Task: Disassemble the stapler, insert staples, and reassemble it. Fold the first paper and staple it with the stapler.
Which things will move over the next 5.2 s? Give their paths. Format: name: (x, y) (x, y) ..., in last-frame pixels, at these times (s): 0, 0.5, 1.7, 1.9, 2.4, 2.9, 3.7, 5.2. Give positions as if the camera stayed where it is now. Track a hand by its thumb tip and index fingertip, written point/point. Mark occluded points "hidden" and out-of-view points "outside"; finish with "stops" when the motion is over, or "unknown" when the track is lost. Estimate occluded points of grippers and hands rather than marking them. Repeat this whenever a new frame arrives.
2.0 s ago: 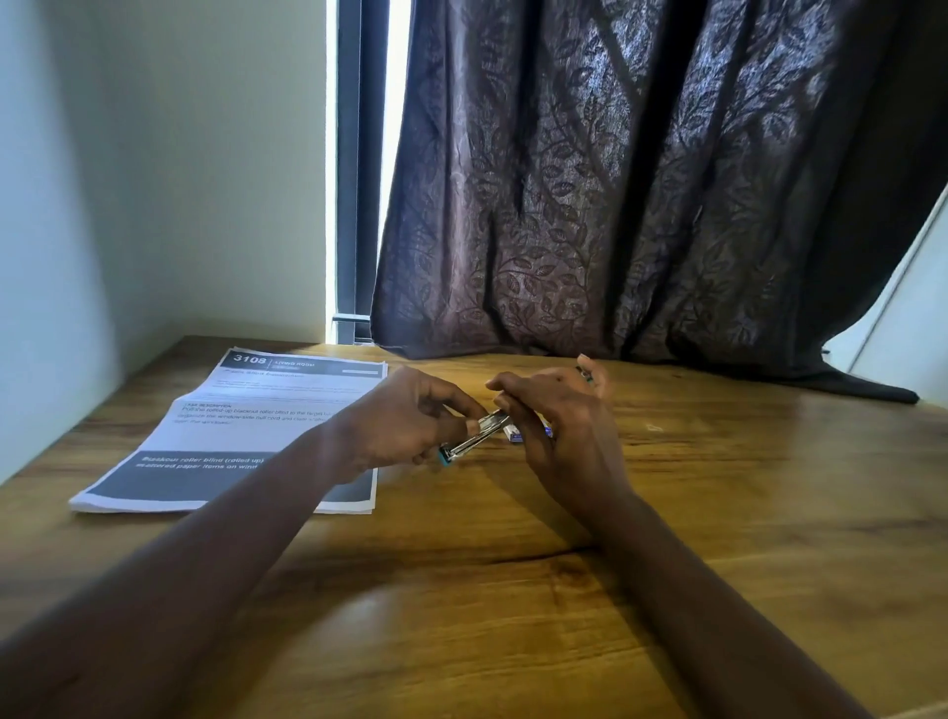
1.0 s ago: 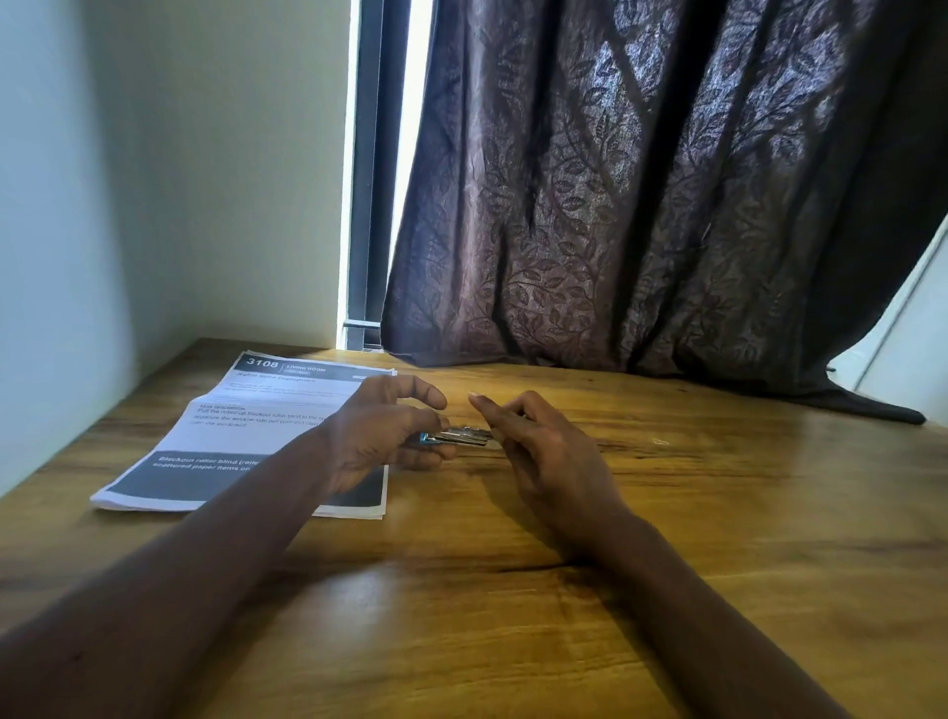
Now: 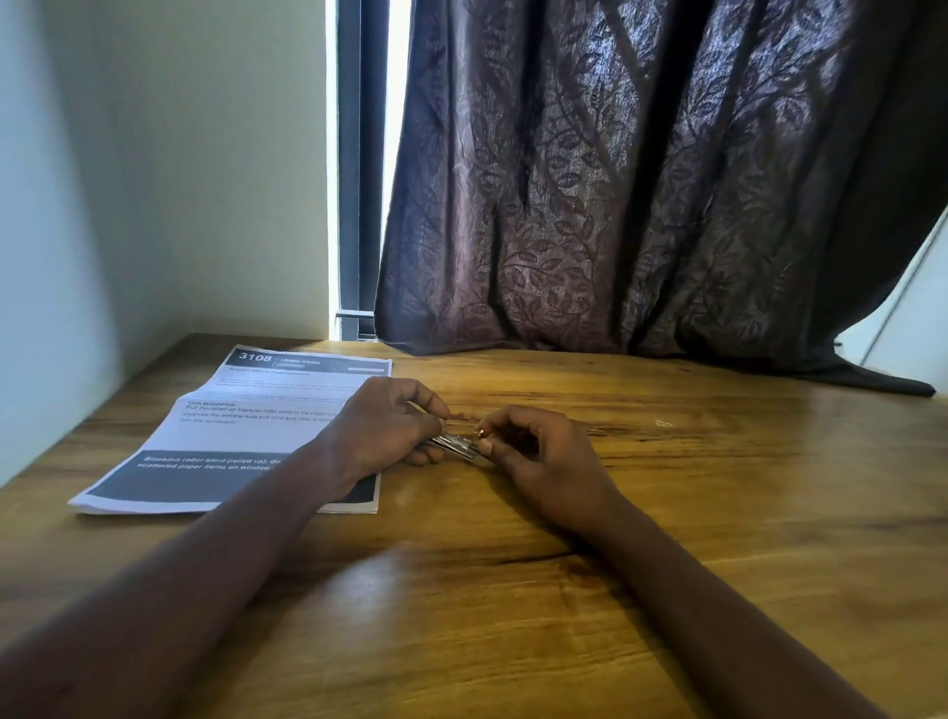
small metal stapler with blue tips: (462, 446) (471, 436) (508, 396) (513, 402) (507, 400) (488, 451) hidden hidden
printed sheet numbered 3108: (252, 426) (252, 426) (252, 426) (252, 426) (252, 426) (252, 426) (298, 425) (294, 385)
left hand: (441, 426)/(443, 419) (446, 407)/(443, 406) (503, 432)/(502, 395) (502, 433)/(503, 398) (498, 419)/(498, 396) (399, 361)/(391, 362) (268, 418)/(221, 383) (216, 334)/(211, 319)
right hand: (483, 441)/(478, 432) (473, 453)/(473, 433) (475, 433)/(491, 393) (479, 441)/(485, 405) (469, 436)/(478, 406) (459, 456)/(494, 444) (349, 406)/(381, 392) (379, 343)/(384, 335)

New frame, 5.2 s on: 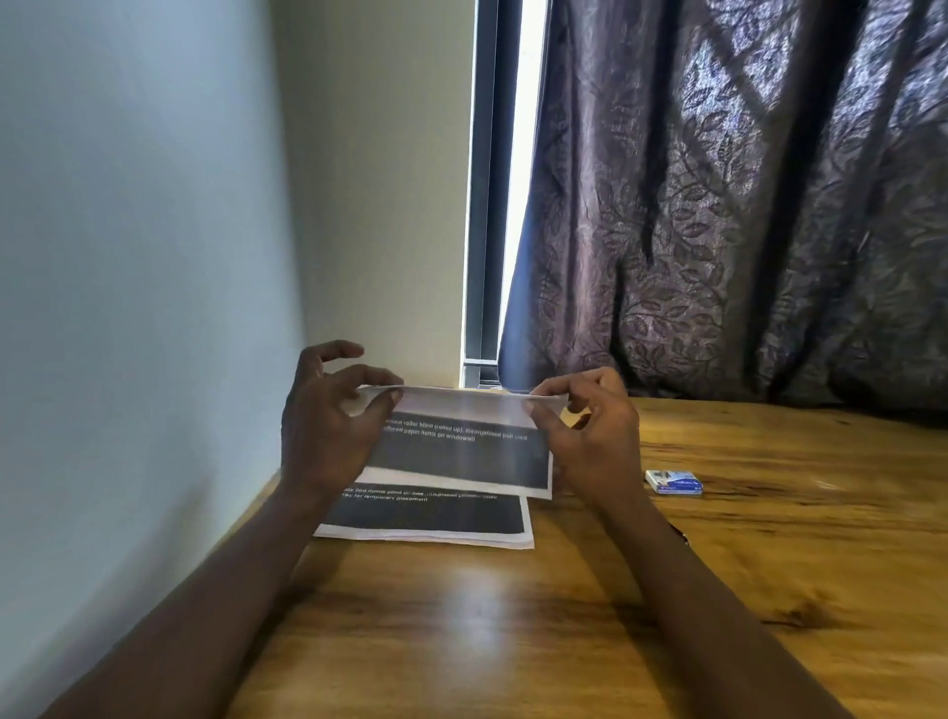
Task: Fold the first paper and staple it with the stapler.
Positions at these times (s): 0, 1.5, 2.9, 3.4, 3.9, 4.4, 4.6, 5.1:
small metal stapler with blue tips: hidden (654, 527) (654, 527) (668, 520) (634, 470) (587, 483) (581, 487) (581, 495)
printed sheet numbered 3108: (459, 434) (487, 504) (753, 558) (795, 572) (773, 569) (732, 562) stops
left hand: (399, 390)/(397, 378) (438, 427)/(440, 417) (521, 461)/(533, 455) (593, 512)/(642, 472) (586, 461)/(592, 430) (578, 500)/(584, 445) (574, 505)/(583, 452) (582, 508)/(582, 465)
right hand: (530, 398)/(535, 390) (538, 441)/(523, 418) (687, 461)/(685, 468) (731, 470)/(725, 470) (699, 469)/(698, 477) (643, 474)/(645, 463) (637, 475)/(642, 465) (630, 480)/(636, 475)

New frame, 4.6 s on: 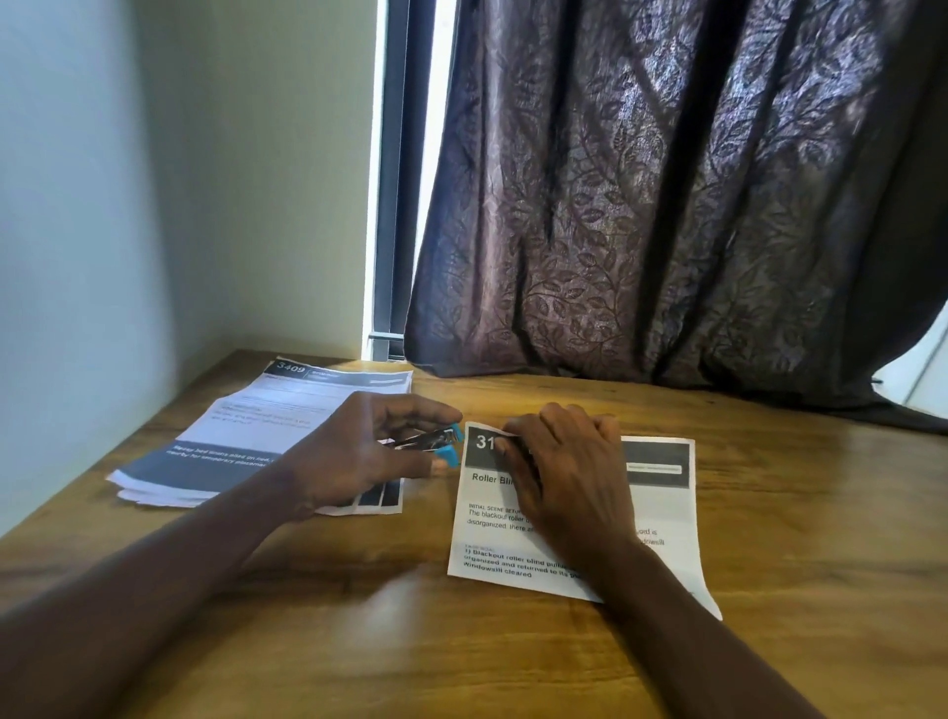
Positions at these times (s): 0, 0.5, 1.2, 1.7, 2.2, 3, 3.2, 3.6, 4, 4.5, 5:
small metal stapler with blue tips: (427, 443) (428, 452) (432, 461) (430, 460) (430, 458) hidden hidden hidden (384, 475) stops
printed sheet numbered 3108: (578, 514) (575, 516) (569, 517) (568, 516) (566, 516) (563, 514) (570, 512) (553, 472) (607, 523) (656, 449) (618, 408)
left hand: (440, 468)/(456, 417) (446, 470)/(454, 430) (448, 477)/(457, 454) (453, 474)/(459, 453) (450, 469)/(460, 447) (456, 455)/(454, 427) (474, 458)/(472, 457) (449, 438)/(452, 437) (502, 499)/(499, 417) (571, 531)/(568, 451) (563, 542)/(551, 475)
right hand: (505, 439)/(511, 430) (497, 444)/(504, 439) (489, 448)/(494, 441) (486, 449)/(491, 442) (488, 449)/(492, 444) (501, 436)/(504, 439) (518, 427)/(521, 427) (703, 412)/(745, 389) (728, 482)/(724, 463) (773, 422)/(761, 415) (697, 389)/(686, 383)

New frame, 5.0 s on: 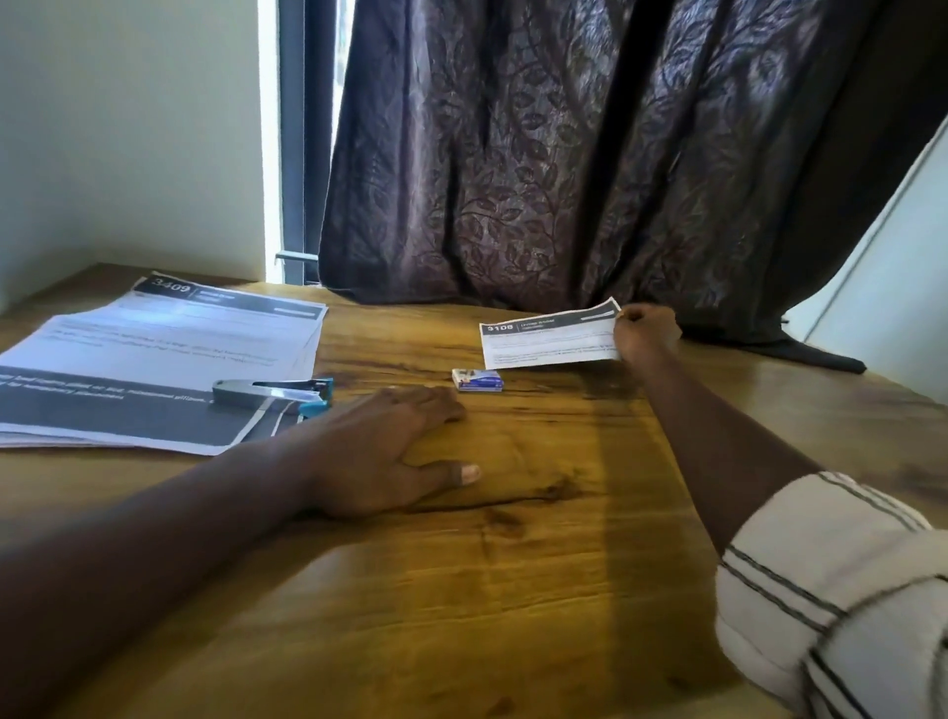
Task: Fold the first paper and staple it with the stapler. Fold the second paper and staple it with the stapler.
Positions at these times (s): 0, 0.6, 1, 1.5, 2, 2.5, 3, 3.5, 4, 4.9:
small metal stapler with blue tips: (275, 396) (275, 396) (275, 396) (260, 383) (336, 369) (350, 377) (363, 384) stops
printed sheet numbered 3108: (551, 338) (548, 360) (566, 361) stops
printed sheet numbered 3409: (166, 359) (166, 359) (166, 359) (166, 359) (132, 368) (81, 332) (167, 211) (223, 190) (267, 279) (303, 456)
left hand: (477, 468)/(473, 401) (472, 471)/(472, 401) (341, 313)/(341, 294) (141, 331)/(88, 314) (80, 298)/(68, 295) (15, 184)/(30, 170) (41, 133)/(59, 129) (122, 245)/(109, 191) (181, 317)/(153, 221) (247, 381)/(264, 353)
right hand: (630, 318)/(620, 312) (615, 330)/(625, 317) (389, 321)/(390, 299) (240, 390)/(265, 377) (317, 366)/(337, 361) (267, 314)/(289, 295) (351, 247)/(354, 235) (412, 257)/(393, 225) (379, 321)/(415, 260) (409, 393)/(389, 376)

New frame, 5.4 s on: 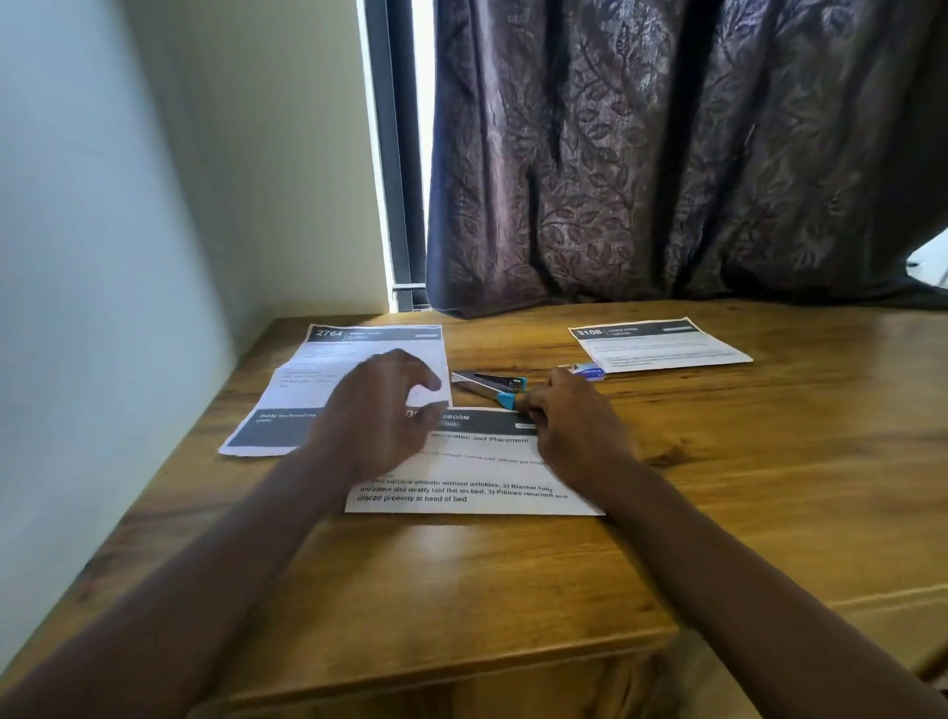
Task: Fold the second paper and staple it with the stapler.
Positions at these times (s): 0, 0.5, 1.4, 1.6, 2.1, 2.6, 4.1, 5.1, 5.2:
small metal stapler with blue tips: (489, 388) (489, 388) (489, 388) (489, 388) (489, 388) hidden (489, 348) (487, 378) (487, 378)
printed sheet numbered 3409: (477, 463) (488, 466) (473, 473) (466, 473) (460, 468) (511, 444) (597, 434) stops
left hand: (444, 406)/(439, 382) (552, 480)/(500, 407) (562, 515)/(486, 413) (514, 502)/(446, 410) (359, 475)/(328, 405) (424, 375)/(416, 341) (489, 351)/(497, 333) (490, 382)/(504, 371) (490, 380)/(504, 371)
right hand: (529, 412)/(510, 387) (534, 414)/(519, 387) (509, 416)/(524, 403) (509, 415)/(526, 408) (520, 414)/(531, 408) (582, 396)/(585, 386) (538, 364)/(536, 368) (524, 373)/(526, 369) (526, 373)/(525, 367)

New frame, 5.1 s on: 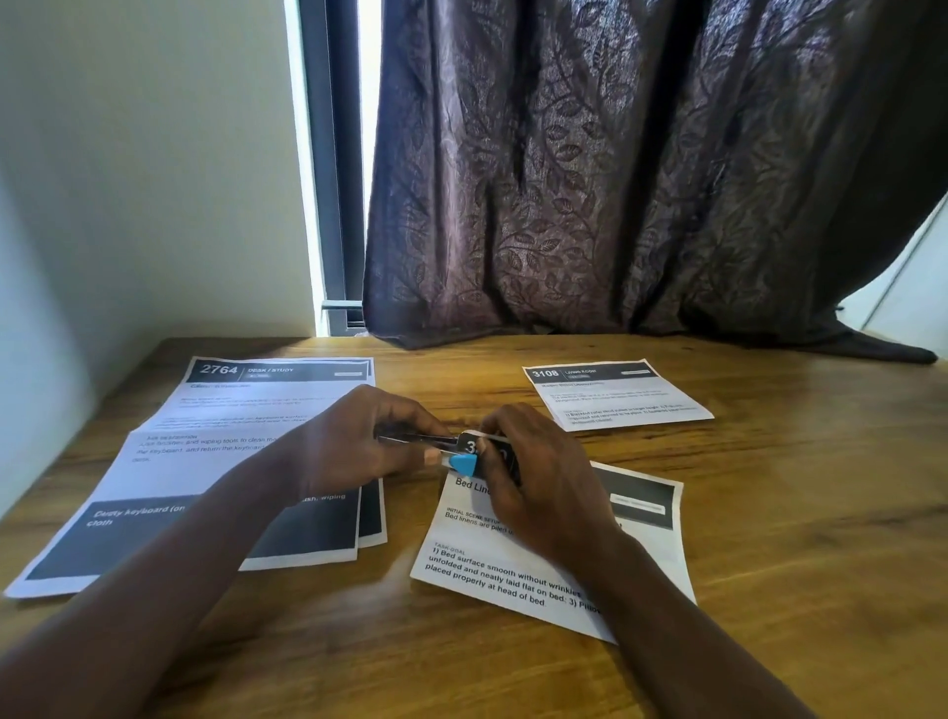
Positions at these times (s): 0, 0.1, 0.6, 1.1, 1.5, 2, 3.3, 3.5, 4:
small metal stapler with blue tips: (430, 445) (430, 445) (431, 446) (428, 453) (430, 453) (396, 424) (392, 449) stops
printed sheet numbered 3409: (555, 537) (556, 537) (553, 538) (550, 539) (544, 537) (547, 538) (626, 406) (636, 402) (648, 420)
left hand: (433, 451)/(451, 438) (433, 449)/(450, 438) (434, 449)/(449, 439) (427, 458)/(451, 439) (427, 458)/(447, 443) (394, 427)/(408, 404) (536, 397)/(537, 402) (548, 401)/(547, 401) (540, 401)/(543, 405)
right hand: (476, 443)/(478, 438) (477, 444)/(476, 436) (475, 441)/(471, 437) (456, 475)/(455, 430) (454, 474)/(446, 427) (473, 446)/(475, 446) (707, 441)/(720, 426) (702, 442)/(702, 425) (727, 435)/(705, 424)

